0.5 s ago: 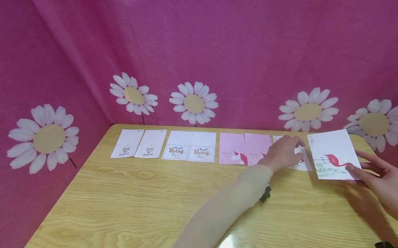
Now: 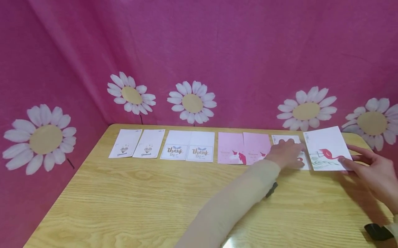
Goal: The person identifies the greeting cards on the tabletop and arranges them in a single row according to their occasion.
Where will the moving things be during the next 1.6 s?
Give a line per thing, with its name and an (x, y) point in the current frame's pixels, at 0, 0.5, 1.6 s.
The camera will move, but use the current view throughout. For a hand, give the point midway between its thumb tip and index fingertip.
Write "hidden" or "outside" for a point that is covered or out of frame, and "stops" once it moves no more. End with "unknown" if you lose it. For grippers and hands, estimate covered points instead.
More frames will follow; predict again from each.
white flamingo greeting card: (327, 149) (326, 151) (319, 152)
right hand: (339, 148) (338, 150) (331, 152)

